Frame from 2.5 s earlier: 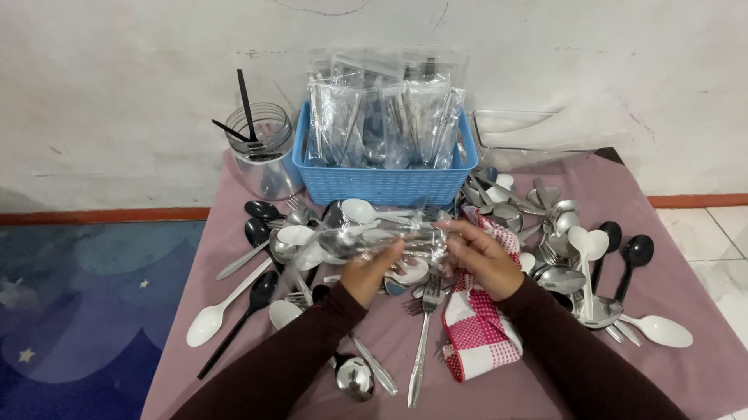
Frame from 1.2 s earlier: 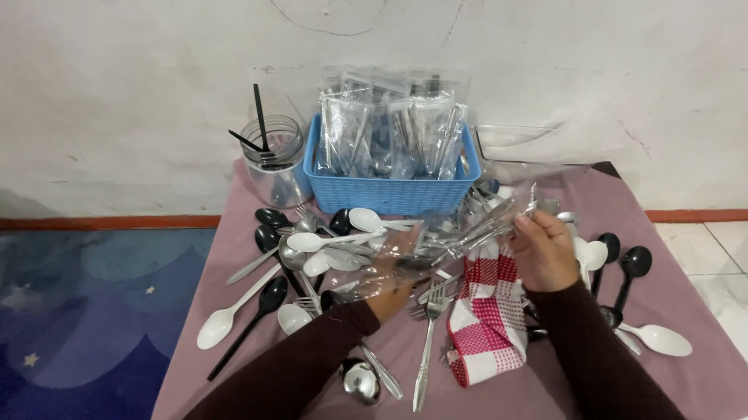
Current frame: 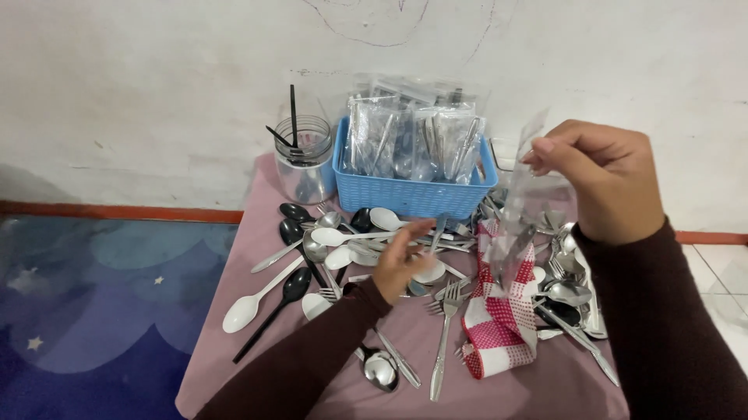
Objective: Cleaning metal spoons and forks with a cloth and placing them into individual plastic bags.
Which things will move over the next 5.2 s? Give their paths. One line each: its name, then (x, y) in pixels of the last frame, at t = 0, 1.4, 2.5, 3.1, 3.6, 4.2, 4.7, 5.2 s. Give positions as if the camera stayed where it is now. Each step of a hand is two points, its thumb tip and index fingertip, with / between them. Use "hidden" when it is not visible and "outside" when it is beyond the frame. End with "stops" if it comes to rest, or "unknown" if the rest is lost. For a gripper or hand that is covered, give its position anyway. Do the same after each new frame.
clear plastic bag with metal cutlery: (517, 204) (457, 220) (446, 253) (448, 255) (450, 256) (454, 258) (446, 265) (434, 254)
left hand: (434, 263)/(432, 222) (442, 275)/(440, 248) (434, 274)/(439, 245) (435, 277)/(446, 244) (436, 273)/(439, 235) (435, 281)/(439, 241) (428, 278)/(430, 244) (419, 260)/(414, 222)
right hand: (541, 147)/(534, 160) (469, 232)/(476, 230) (487, 224)/(502, 184) (477, 218)/(476, 205) (489, 215)/(498, 195) (487, 219)/(487, 197) (481, 229)/(478, 227) (454, 251)/(443, 246)

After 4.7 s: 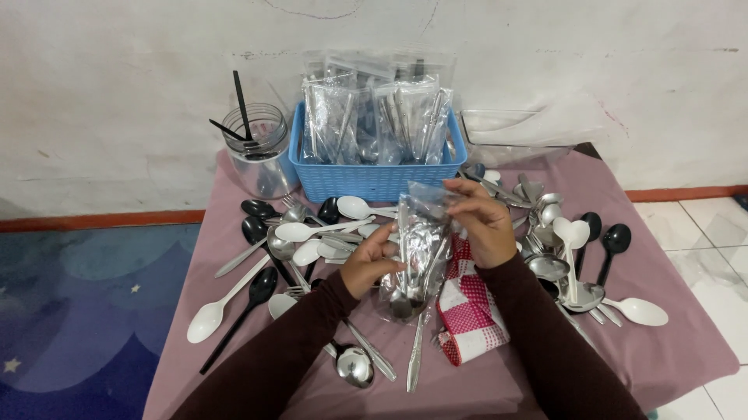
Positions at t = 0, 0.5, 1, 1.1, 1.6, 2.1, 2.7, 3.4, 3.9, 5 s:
clear plastic bag with metal cutlery: (418, 250) (405, 240) (408, 243) (408, 236) (423, 231) (480, 82) (432, 124) stops
left hand: (400, 266)/(401, 229) (390, 247)/(382, 207) (416, 267)/(407, 211) (426, 289)/(426, 228) (412, 262)/(424, 236) (413, 274)/(428, 254) (414, 271)/(428, 254) (417, 288)/(430, 276) (410, 272)/(430, 255) (414, 280)/(426, 265)
right hand: (450, 210)/(446, 208) (421, 237)/(410, 232) (411, 246)/(415, 218) (404, 247)/(412, 233) (436, 214)/(439, 226) (505, 72)/(494, 62) (450, 120)/(468, 104) (443, 239)/(445, 208) (479, 202)/(474, 183) (481, 220)/(471, 202)

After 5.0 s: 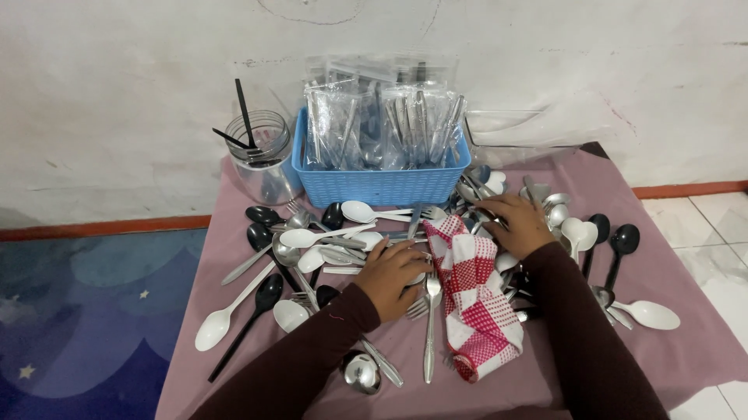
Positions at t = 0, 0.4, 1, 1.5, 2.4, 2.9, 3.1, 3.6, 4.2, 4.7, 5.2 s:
red and white checkered cloth: (472, 295) (472, 295) (472, 295) (472, 295) (472, 295) (472, 295) (472, 295) (472, 295) (472, 295) (472, 295) (492, 300)
metal spoon: hidden hidden hidden (554, 150) (424, 282) (391, 226) (392, 228) (384, 226) (392, 232) (399, 234) (385, 226)
metal spoon: hidden hidden hidden hidden hidden hidden hidden (560, 213) (471, 214) (438, 229) (425, 231)
left hand: (420, 285)/(432, 269) (425, 289)/(430, 259) (422, 285)/(431, 247) (422, 275)/(429, 239) (405, 281)/(430, 251) (394, 249)/(392, 225) (391, 248)/(392, 229) (382, 239)/(385, 222) (390, 236)/(393, 220) (405, 251)/(398, 225) (396, 241)/(404, 226)
right hand: (487, 222)/(476, 204) (520, 203)/(515, 184) (494, 242)/(477, 212) (568, 176)/(583, 168) (451, 229)/(437, 213) (505, 195)/(503, 181) (563, 202)/(558, 185) (569, 183)/(576, 175) (521, 184)/(531, 190) (486, 219)/(451, 206) (453, 273)/(443, 238)

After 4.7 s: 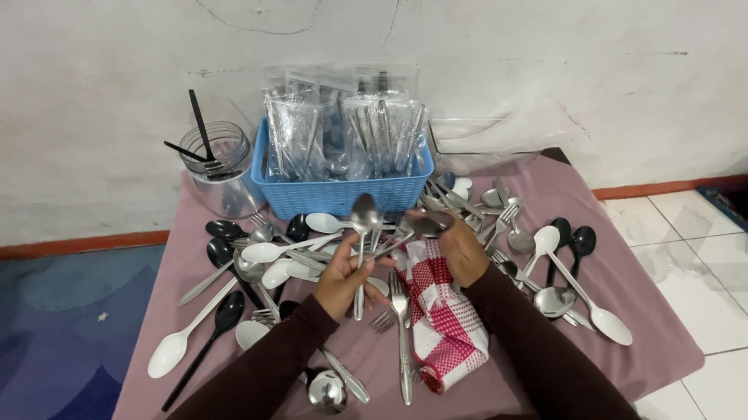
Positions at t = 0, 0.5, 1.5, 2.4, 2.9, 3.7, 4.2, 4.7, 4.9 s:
red and white checkered cloth: (444, 315) (445, 315) (398, 230) (472, 210) (448, 225) (389, 240) (394, 256) (442, 218) (498, 204)
metal spoon: (362, 245) (347, 238) hidden (362, 237) (382, 242) hidden hidden (408, 265) (371, 235)
metal spoon: (400, 239) (388, 242) hidden hidden (397, 247) hidden hidden (415, 267) (376, 237)
left hand: (368, 263)/(362, 236) (358, 253)/(367, 237) (388, 286)/(397, 283) (361, 264)/(378, 253) (377, 275)/(390, 256) (390, 295)/(384, 299) (400, 312)/(394, 308) (389, 299)/(400, 274) (363, 265)/(380, 252)
right hand: (444, 229)/(411, 216) (416, 283)/(406, 248) (413, 267)/(419, 209) (493, 195)/(483, 190) (447, 206)/(464, 187) (412, 275)/(442, 219) (403, 278)/(417, 240) (491, 205)/(491, 200) (554, 189)/(525, 169)

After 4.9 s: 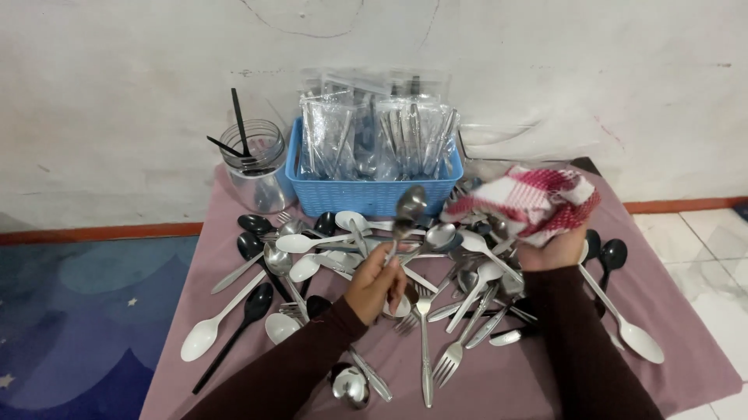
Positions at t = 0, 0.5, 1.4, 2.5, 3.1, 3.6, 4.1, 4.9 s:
red and white checkered cloth: (528, 203) (439, 242) (365, 252) (488, 220) (421, 255) (527, 192) (446, 238) (434, 256)
metal spoon: (400, 229) (403, 227) (407, 226) (421, 248) (415, 245) (410, 242) hidden hidden
metal spoon: (404, 231) hidden hidden (430, 249) (426, 248) (423, 247) hidden hidden
left hand: (391, 258)/(407, 246) (426, 287)/(413, 297) (401, 283)/(397, 270) (419, 277)/(413, 288) (424, 291)/(413, 292) (417, 270)/(405, 282) (418, 290)/(407, 291) (416, 292)/(411, 279)
right hand: (585, 191)/(556, 171) (429, 278)/(437, 237) (421, 301)/(404, 253) (525, 194)/(534, 181) (436, 278)/(437, 253) (538, 216)/(543, 192) (441, 258)/(468, 208) (433, 280)/(444, 228)

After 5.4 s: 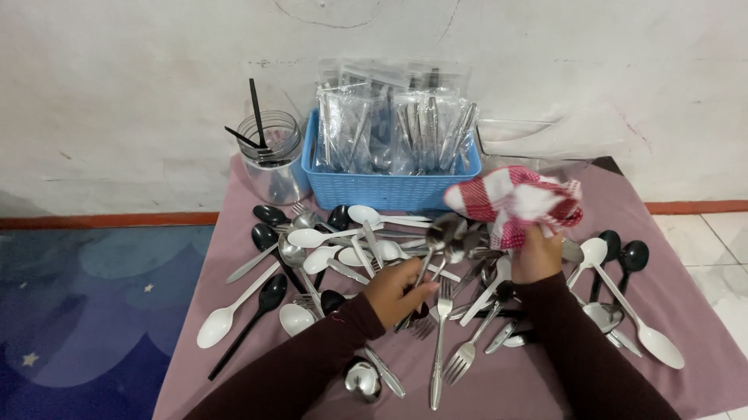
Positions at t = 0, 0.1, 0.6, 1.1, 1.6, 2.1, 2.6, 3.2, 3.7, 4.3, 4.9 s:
red and white checkered cloth: (517, 203) (504, 209) (475, 230) (453, 254) (520, 211) (485, 224) (516, 207) (524, 218) (577, 219) (559, 225) (559, 225)
metal spoon: (429, 254) (423, 248) (437, 265) (428, 269) (439, 249) (424, 261) (415, 236) (441, 257) (416, 232) (401, 225) (403, 224)
metal spoon: (442, 264) (439, 255) (443, 271) (444, 273) (445, 275) (438, 277) (422, 236) (448, 262) (423, 234) (407, 227) (409, 225)
left hand: (433, 285)/(428, 284) (432, 279)/(426, 277) (435, 286)/(425, 288) (428, 279)/(427, 275) (435, 293)/(430, 287) (435, 289)/(428, 289) (407, 255)/(417, 258) (432, 278)/(430, 278) (409, 253)/(412, 269) (400, 249)/(407, 252) (406, 252)/(407, 250)
right hand: (514, 219)/(539, 199) (508, 225)/(498, 214) (470, 230)/(471, 217) (463, 282)/(462, 283) (526, 235)/(517, 207) (494, 241)/(501, 220) (534, 224)/(497, 190) (463, 269)/(456, 230) (484, 229)/(503, 197) (503, 201)/(495, 188) (538, 124)/(540, 130)

